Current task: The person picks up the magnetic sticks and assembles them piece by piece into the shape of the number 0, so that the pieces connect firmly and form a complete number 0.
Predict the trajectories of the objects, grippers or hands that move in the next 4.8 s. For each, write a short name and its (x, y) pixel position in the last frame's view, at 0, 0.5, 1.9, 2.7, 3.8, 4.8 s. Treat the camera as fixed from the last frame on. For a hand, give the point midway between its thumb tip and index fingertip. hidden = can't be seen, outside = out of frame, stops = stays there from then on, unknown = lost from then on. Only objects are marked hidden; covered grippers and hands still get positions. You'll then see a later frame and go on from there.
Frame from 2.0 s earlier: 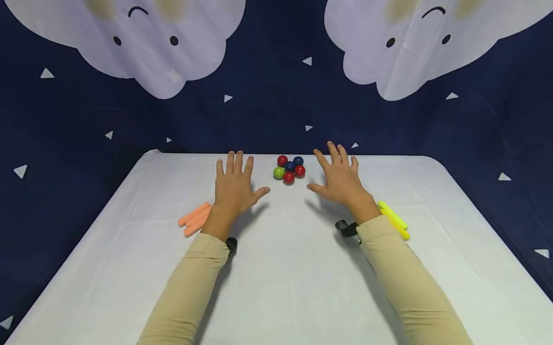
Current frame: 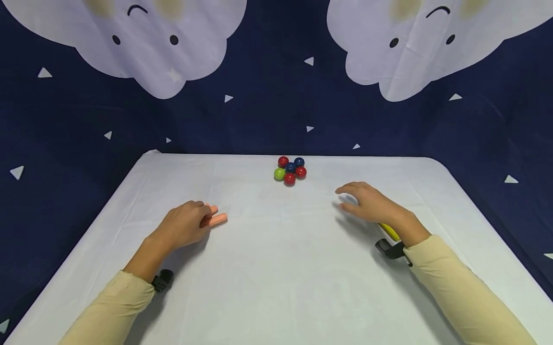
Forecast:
orange magnetic stick: (215, 221) (241, 211) (272, 201) (287, 198) (287, 197) (289, 191)
red magnetic ball: (301, 172) (301, 172) (301, 172) (301, 172) (317, 179) (319, 188)
left hand: (205, 226) (235, 214) (267, 203) (282, 200) (282, 199) (283, 191)
right hand: (340, 199) (333, 198) (316, 183) (306, 173) (316, 178) (320, 189)

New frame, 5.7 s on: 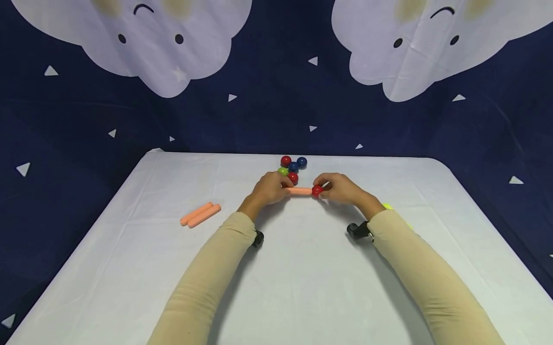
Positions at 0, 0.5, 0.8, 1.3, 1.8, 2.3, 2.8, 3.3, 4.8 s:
green magnetic ball: (283, 172) (283, 172) (283, 172) (283, 172) (283, 172) (282, 173) (281, 172) (264, 172) (266, 196)
left hand: (292, 190) (293, 191) (293, 191) (279, 178) (282, 170) (283, 172) (280, 171) (264, 171) (266, 195)

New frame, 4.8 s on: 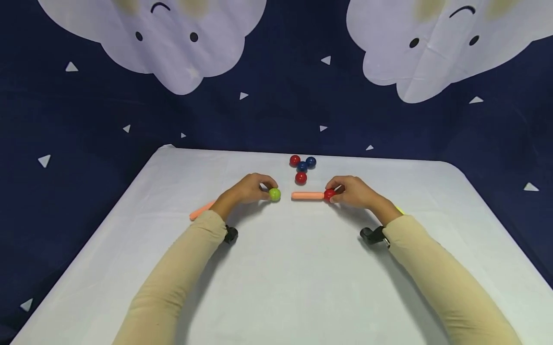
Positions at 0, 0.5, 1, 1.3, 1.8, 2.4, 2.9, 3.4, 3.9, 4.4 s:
left hand: (275, 194) (280, 194) (282, 192) (280, 188) (276, 185) (233, 185) (219, 198) (214, 211) (216, 215) (213, 223)
right hand: (330, 196) (328, 195) (324, 193) (322, 191) stops

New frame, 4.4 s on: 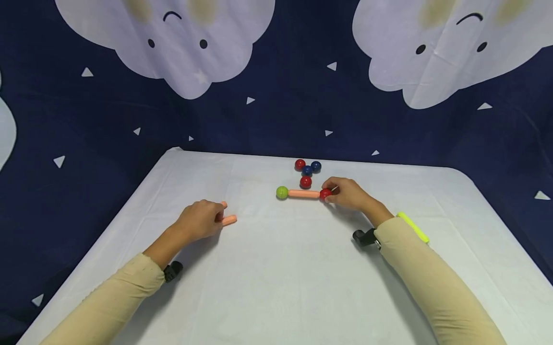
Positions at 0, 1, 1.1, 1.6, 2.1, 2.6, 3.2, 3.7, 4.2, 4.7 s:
orange magnetic stick: (226, 221) (232, 222) (233, 224) (249, 220) (270, 219) (278, 215) stops
left hand: (219, 225) (235, 217) (236, 217) (253, 212) (274, 211) (282, 207) (283, 204) (283, 204) (282, 205) (273, 199)

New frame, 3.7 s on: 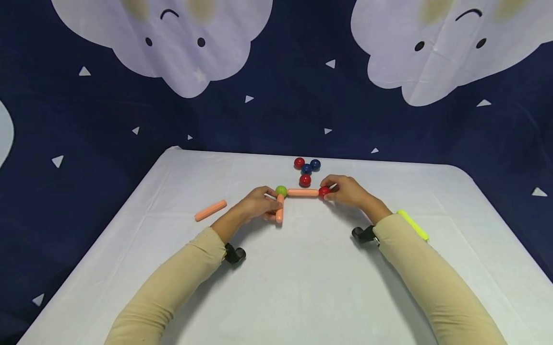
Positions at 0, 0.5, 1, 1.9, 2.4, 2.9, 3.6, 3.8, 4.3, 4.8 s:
left hand: (282, 202) (281, 203) (273, 197) (282, 191) stops
right hand: (324, 193) (324, 193) (324, 193) (323, 193) (324, 192) (324, 192) (324, 191) (323, 191) (310, 179) (306, 178)

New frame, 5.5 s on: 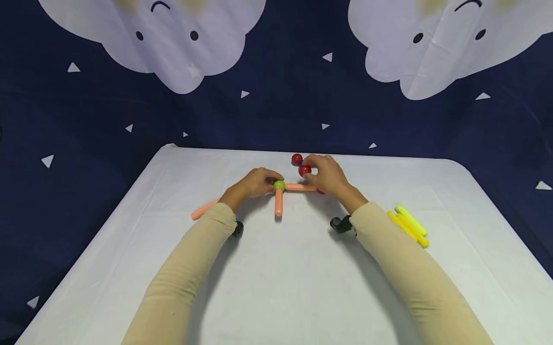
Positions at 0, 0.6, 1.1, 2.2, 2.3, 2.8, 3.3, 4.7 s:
red magnetic ball: (304, 171) (301, 199) (293, 228) (281, 228) (281, 228) (278, 225) (277, 222) (276, 215)
right hand: (304, 172) (298, 199) (293, 231) (283, 230) (283, 230) (279, 228) (278, 225) (278, 217)

